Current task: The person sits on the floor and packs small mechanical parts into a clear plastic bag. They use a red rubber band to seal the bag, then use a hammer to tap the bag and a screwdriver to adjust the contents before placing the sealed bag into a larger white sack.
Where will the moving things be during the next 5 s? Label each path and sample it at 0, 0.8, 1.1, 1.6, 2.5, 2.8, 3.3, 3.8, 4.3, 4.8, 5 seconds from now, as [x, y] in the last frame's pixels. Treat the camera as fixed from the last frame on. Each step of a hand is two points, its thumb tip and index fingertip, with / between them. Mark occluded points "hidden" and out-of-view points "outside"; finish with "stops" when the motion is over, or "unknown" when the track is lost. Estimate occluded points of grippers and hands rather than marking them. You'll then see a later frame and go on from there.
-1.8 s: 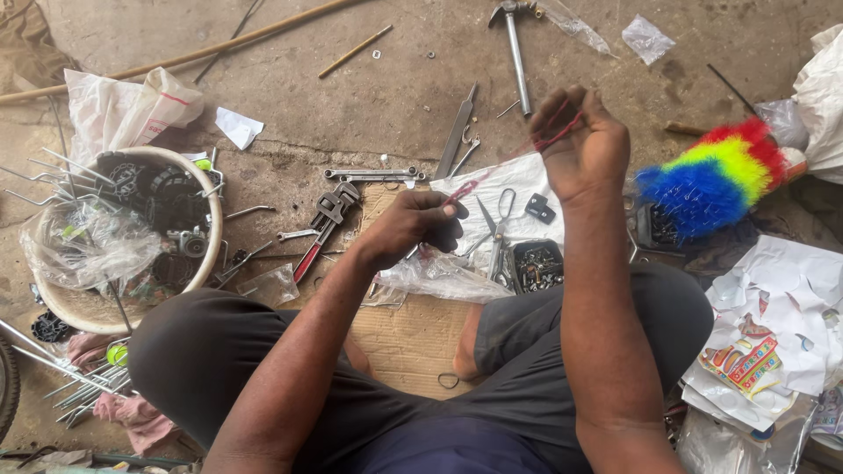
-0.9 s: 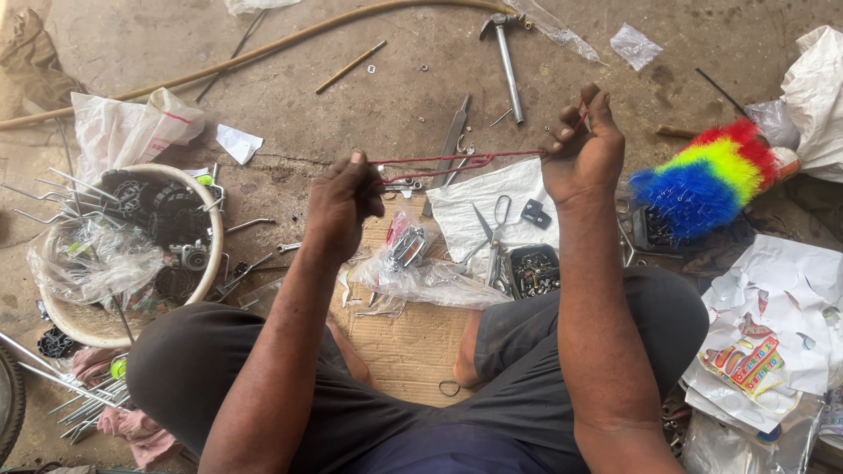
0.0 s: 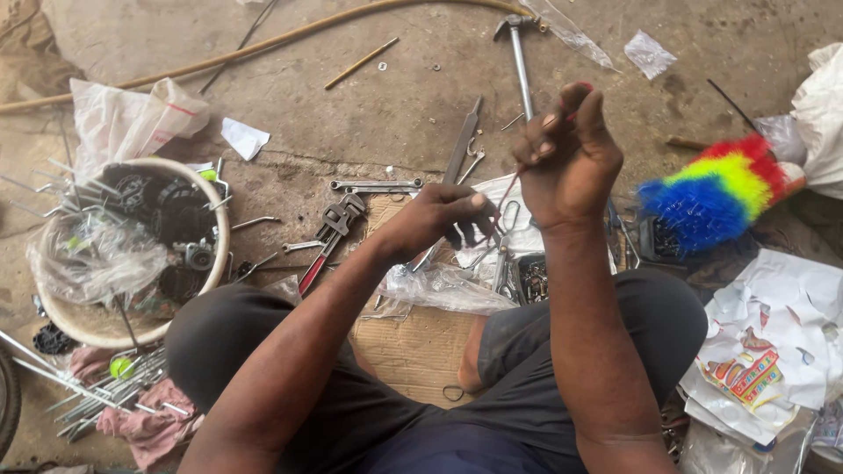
red string: [504, 198] [472, 156] [386, 168] [349, 207] [374, 78] [417, 163] [393, 133] [496, 132] [643, 134] [523, 142] [500, 148]
short piece of red string: hidden hidden hidden hidden [479, 163] [479, 178] [481, 205] stops
bicycle pedals in clear plastic bag: [414, 250] [414, 250] [414, 250] [414, 250] [414, 250] [414, 250] [414, 250] [414, 250] [415, 247] [406, 233] [425, 192]
left hand: [484, 203]/[494, 217] [403, 140]/[420, 163] [286, 83]/[310, 106] [173, 109]/[196, 114] [344, 102]/[351, 121] [413, 157]/[413, 179] [314, 97]/[323, 123] [365, 154]/[362, 178] [415, 279]/[397, 247] [393, 252]/[386, 246] [397, 222]/[400, 208]
right hand: [605, 98]/[572, 98] [630, 99]/[597, 97] [485, 164]/[463, 174] [454, 265]/[435, 275] [514, 158]/[517, 149] [420, 196]/[421, 147] [474, 162]/[463, 167] [618, 94]/[612, 108] [614, 117]/[611, 139] [539, 133]/[532, 121] [513, 144]/[507, 130]

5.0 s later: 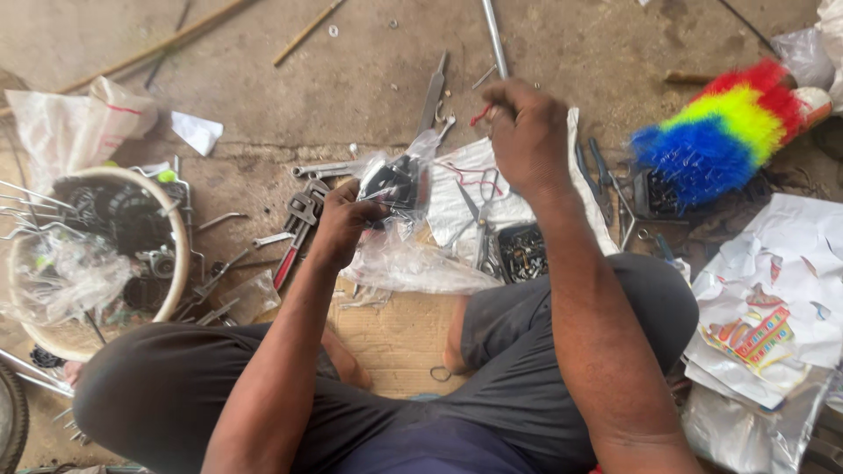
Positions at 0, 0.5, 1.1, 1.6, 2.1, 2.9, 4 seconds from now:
red string: [481, 116] hidden hidden hidden hidden [386, 194] [394, 181]
bicycle pedals in clear plastic bag: [393, 182] [380, 165] [378, 163] [364, 177] [356, 171] [369, 184] [366, 189]
left hand: [381, 208]/[383, 192] [372, 194]/[371, 180] [380, 208]/[376, 161] [374, 197]/[384, 180] [385, 199]/[366, 167] [397, 207]/[389, 182] [373, 199]/[376, 183]
right hand: [494, 109]/[487, 93] [432, 125]/[399, 165] [431, 136]/[413, 147] [386, 180]/[401, 177] [402, 172]/[407, 174] [397, 187]/[395, 176] [415, 191]/[413, 160]

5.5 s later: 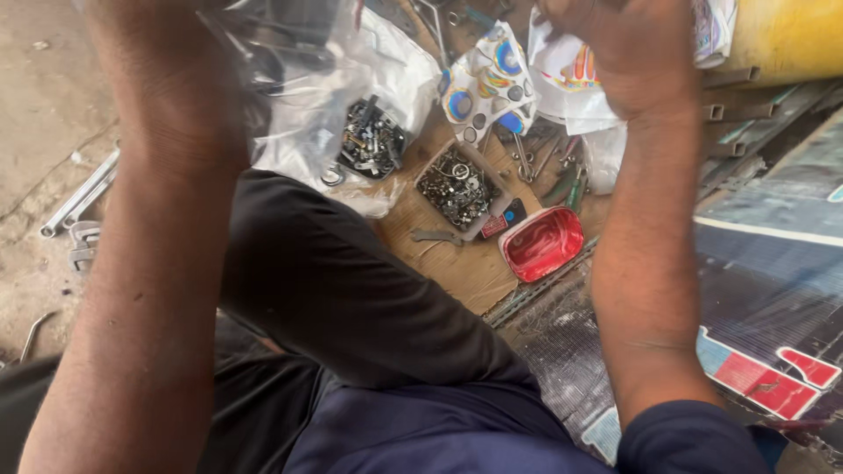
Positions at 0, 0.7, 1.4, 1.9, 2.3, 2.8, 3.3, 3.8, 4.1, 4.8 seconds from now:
red string: hidden [539, 0] outside outside outside outside outside outside outside outside
bicycle pedals in clear plastic bag: [283, 53] [523, 54] [456, 13] outside outside [416, 8] [417, 6] [397, 10] outside outside
large wooden-handled screwdriver: hidden hidden hidden hidden hidden hidden [501, 105] [501, 105] [501, 105] [457, 62]
torn white sticker backing sheet: [573, 59] [573, 59] [604, 36] outside outside outside [622, 6] outside stops
red and yellow printed sticker sheet: [580, 66] [580, 66] [597, 38] outside [541, 45] [512, 70] [654, 20] [605, 22] stops
large white glossy sheet: [590, 112] [590, 112] [636, 70] [648, 21] [679, 37] [621, 70] stops
sheet of round blue stickers: [487, 86] [487, 86] [487, 86] [487, 86] [487, 86] [487, 86] [487, 86] [524, 97] [522, 97] [528, 79]
left hand: outside [518, 22]/[518, 29] outside outside outside [410, 5]/outside [413, 4]/[412, 3] [397, 8]/[393, 5] outside outside
right hand: [560, 13]/outside [596, 161]/[601, 159] [610, 81]/[611, 76] [744, 32]/[746, 25] [742, 28]/[756, 16] [443, 93]/[440, 69] [577, 50]/[602, 26] [544, 88]/[542, 95] [554, 71]/[559, 64] [457, 128]/[453, 111]

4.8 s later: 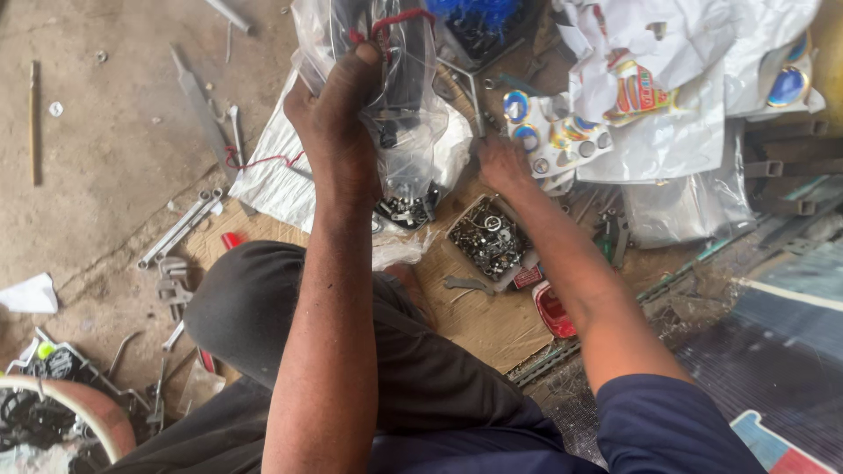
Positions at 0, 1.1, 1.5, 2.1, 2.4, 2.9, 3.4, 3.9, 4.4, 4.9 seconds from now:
red string: [391, 21] outside [52, 203] [110, 237] [99, 255] [97, 254] hidden hidden hidden hidden
bicycle pedals in clear plastic bag: [375, 59] outside [26, 225] [94, 255] [93, 254] [93, 252] [123, 253] [108, 267] [52, 268] [65, 257]
large wooden-handled screwdriver: [478, 125] [475, 114] [439, 122] outside outside outside outside outside outside [51, 234]
left hand: [369, 64]/[378, 58] outside/[0, 155] [22, 248]/[59, 230] [98, 268]/[111, 251] [103, 273]/[124, 251] [99, 279]/[122, 251] [154, 272]/[142, 257] [132, 278]/[128, 265] [78, 280]/[60, 264] [95, 272]/[78, 258]
right hand: [487, 163]/[482, 147] [461, 153]/[457, 141] [468, 113]/[475, 93] outside outside [23, 119]/outside outside [12, 270]/outside outside outside

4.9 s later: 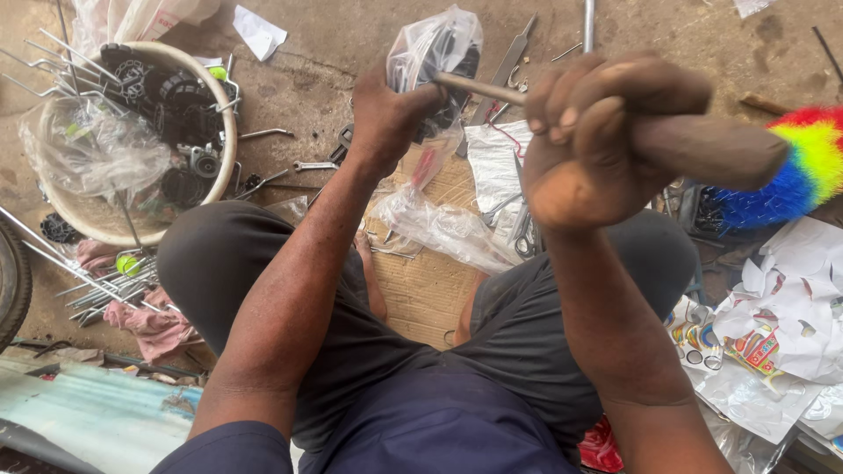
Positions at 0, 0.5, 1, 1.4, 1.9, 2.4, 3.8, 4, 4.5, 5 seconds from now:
red string: hidden [435, 89] [405, 111] [397, 108] [390, 97] [385, 102] hidden hidden hidden hidden
bicycle pedals in clear plastic bag: [436, 66] [426, 75] [397, 83] [386, 90] [377, 86] [379, 88] [380, 92] [381, 93] [383, 101] [355, 80]
large wooden-handled screwdriver: [606, 121] [712, 102] [513, 160] [533, 139] stops
small red screwdriver: [424, 167] [424, 167] [424, 167] [428, 170] [514, 79] [441, 35] [460, 36] [457, 51] [434, 86] [397, 108]
left hand: [439, 93]/[432, 72] [428, 102]/[427, 81] [397, 115]/[396, 93] [389, 112]/[386, 97] [384, 106]/[377, 83] [384, 115]/[375, 80] [388, 119]/[374, 80] [390, 121]/[374, 83] [389, 127]/[375, 95] [371, 110]/[331, 69]
right hand: [602, 116]/[613, 88] [792, 88]/[800, 51] [489, 172]/[497, 161] [440, 180]/[441, 171] [541, 117]/[548, 100] [500, 139]/[494, 110] [462, 152]/[462, 128] [456, 158]/[455, 133] [445, 160]/[435, 144] [412, 170]/[399, 133]

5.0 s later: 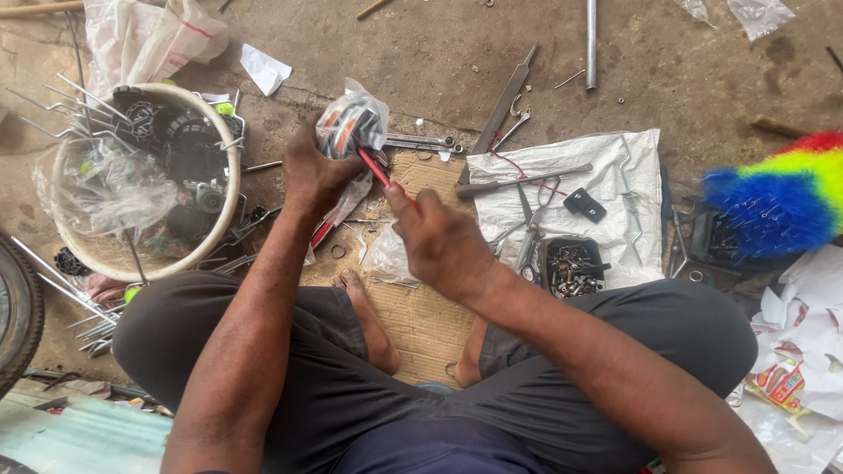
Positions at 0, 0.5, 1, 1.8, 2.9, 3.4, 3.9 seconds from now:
red string: hidden hidden [339, 107] [311, 101] [376, 118] [382, 117] [395, 123]
bicycle pedals in clear plastic bag: [352, 129] [364, 120] [310, 86] [281, 103] [355, 97] [360, 97] [378, 109]
small red screwdriver: [383, 178] [394, 175] [475, 177] [449, 156] [476, 143] stops
small silver spanner: [511, 130] [511, 130] [511, 130] [511, 130] [514, 118] [548, 90] [547, 46]
left hand: [366, 158]/[329, 118] [365, 148]/[334, 104] [326, 112]/[302, 88] [295, 110]/[281, 102] [363, 120]/[347, 92] [368, 122]/[359, 102] [383, 132]/[377, 109]
right hand: [403, 220]/[391, 184] [430, 213]/[421, 182] [501, 184]/[493, 180] [470, 189]/[477, 174] [517, 121]/[536, 118] [554, 76]/[555, 75] [534, 59]/[528, 48]

